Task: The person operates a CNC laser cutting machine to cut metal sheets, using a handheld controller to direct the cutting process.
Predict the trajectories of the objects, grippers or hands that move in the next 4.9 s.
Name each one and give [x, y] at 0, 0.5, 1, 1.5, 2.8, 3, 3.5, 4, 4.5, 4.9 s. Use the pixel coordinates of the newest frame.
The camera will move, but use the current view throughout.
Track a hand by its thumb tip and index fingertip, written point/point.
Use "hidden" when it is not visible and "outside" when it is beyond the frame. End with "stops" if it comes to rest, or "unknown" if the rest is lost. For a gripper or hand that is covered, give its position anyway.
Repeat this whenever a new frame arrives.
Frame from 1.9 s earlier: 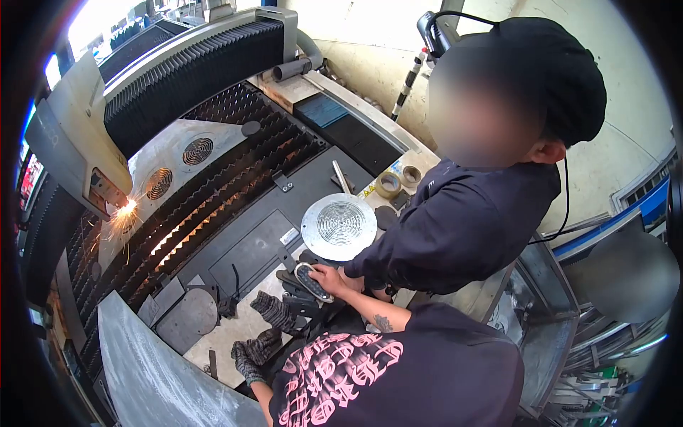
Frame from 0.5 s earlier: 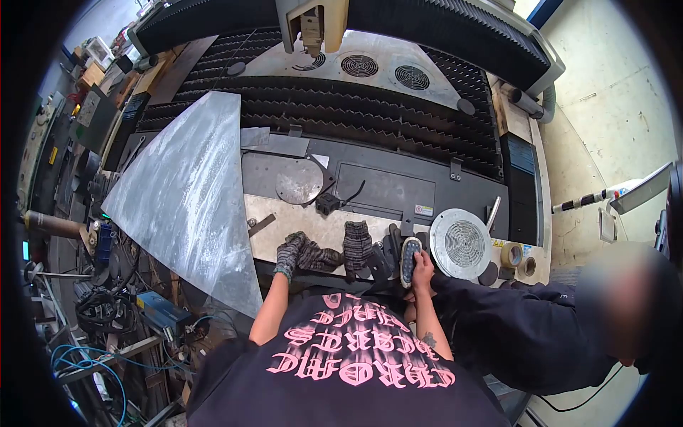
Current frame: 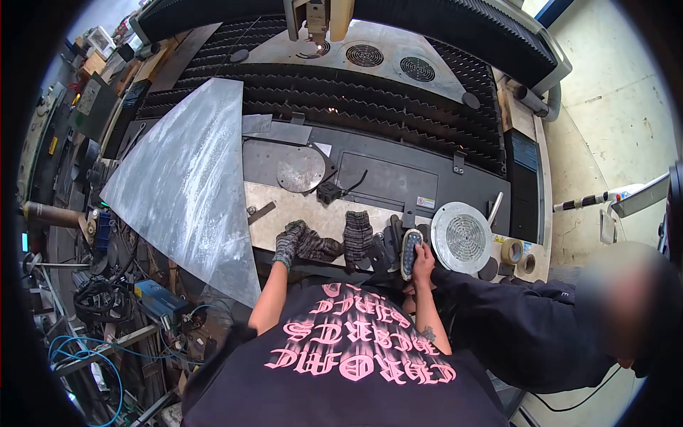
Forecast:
oval handheld remote controller: [410, 254] [410, 254] [411, 254] [410, 253] [411, 254] [411, 254] [411, 253] [411, 253] [410, 254] [439, 135]
right hand: [418, 245]/[417, 240] [419, 245]/[417, 240] [418, 245]/[417, 241] [419, 245]/[418, 240] [419, 245]/[417, 240] [419, 245]/[418, 240] [419, 245]/[417, 240] [418, 245]/[417, 241] [418, 245]/[419, 241] [459, 136]/[470, 114]

